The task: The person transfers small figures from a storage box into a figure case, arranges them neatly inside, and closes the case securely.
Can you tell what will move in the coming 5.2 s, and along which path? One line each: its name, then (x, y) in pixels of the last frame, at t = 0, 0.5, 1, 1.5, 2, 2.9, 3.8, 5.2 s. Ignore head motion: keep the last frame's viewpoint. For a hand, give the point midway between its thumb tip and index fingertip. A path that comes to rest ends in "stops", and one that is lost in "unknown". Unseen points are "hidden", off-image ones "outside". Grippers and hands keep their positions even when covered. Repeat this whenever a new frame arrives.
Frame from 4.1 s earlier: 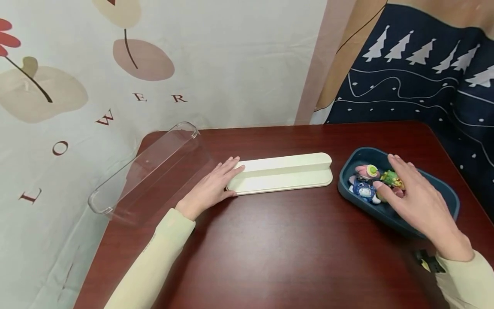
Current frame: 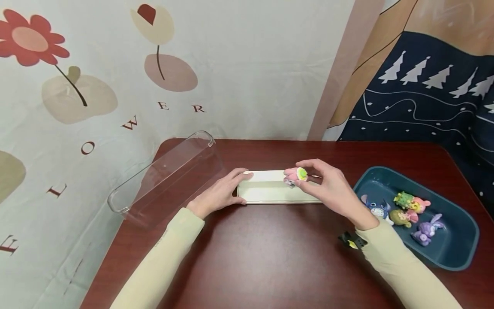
pink figure with green and white cap: (296, 175) (267, 184) (256, 187) stops
right hand: (290, 176) (259, 183) (247, 188) (245, 190) (244, 188) (276, 175) (348, 177) (372, 195)

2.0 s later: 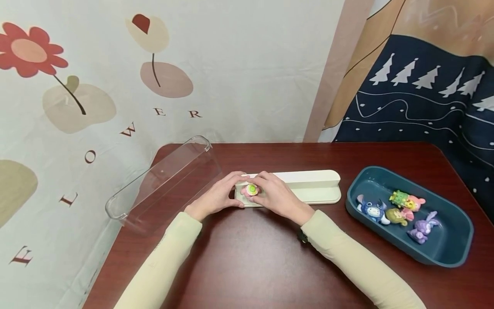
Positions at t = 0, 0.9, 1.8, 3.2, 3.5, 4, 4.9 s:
blue Stitch figure: (373, 210) (373, 210) (373, 210) (373, 210) (373, 209) (375, 210) (381, 204)
right hand: (241, 190) (272, 177) (343, 177) (368, 195) (363, 199) (362, 207) (373, 198)

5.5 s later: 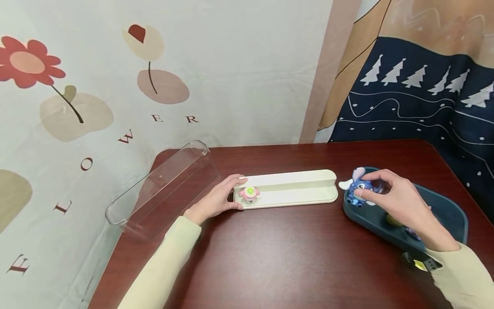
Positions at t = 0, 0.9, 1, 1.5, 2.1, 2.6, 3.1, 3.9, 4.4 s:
blue Stitch figure: (359, 190) (314, 186) (307, 186) (285, 191) (276, 191) stops
right hand: (354, 185) (304, 182) (298, 184) (273, 191) (264, 192) stops

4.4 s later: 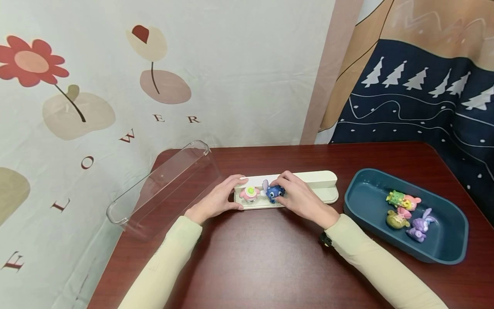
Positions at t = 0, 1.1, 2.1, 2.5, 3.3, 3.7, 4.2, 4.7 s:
right hand: (266, 194) (268, 195) (302, 186) (331, 187) (385, 196) (396, 195) (387, 210) (387, 218)

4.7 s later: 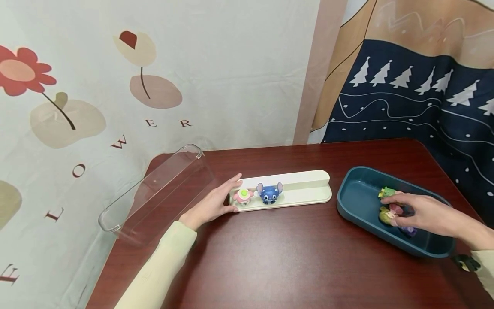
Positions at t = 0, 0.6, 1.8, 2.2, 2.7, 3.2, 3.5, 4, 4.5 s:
olive-haired figure in pink: (390, 214) (385, 215) (387, 208) (376, 202) (348, 198) (323, 196) (309, 196) (295, 195) (293, 192)
right hand: (379, 214) (373, 219) (375, 208) (365, 201) (340, 197) (314, 196) (298, 196) (286, 196) (286, 194)

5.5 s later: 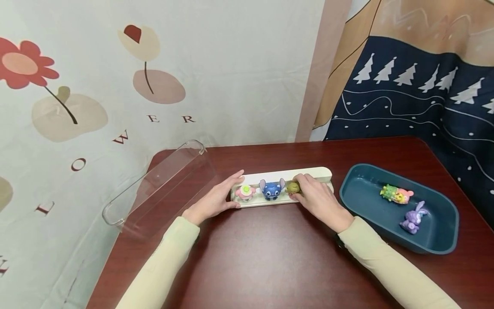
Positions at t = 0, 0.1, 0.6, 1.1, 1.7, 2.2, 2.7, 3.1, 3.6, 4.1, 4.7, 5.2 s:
purple rabbit figure: (414, 218) (414, 218) (414, 218) (414, 218) (414, 218) (418, 218) (397, 217) (381, 213) (380, 213) (380, 213) (372, 208) (366, 206)
green, yellow and pink bear figure: (397, 195) (397, 195) (397, 195) (397, 195) (397, 195) (397, 195) (388, 191) (375, 187) stops
right hand: (286, 190) (286, 190) (298, 187) (361, 180) (402, 193) (400, 196) (388, 201) (371, 200) (389, 200) (383, 203) (377, 199) (367, 198)

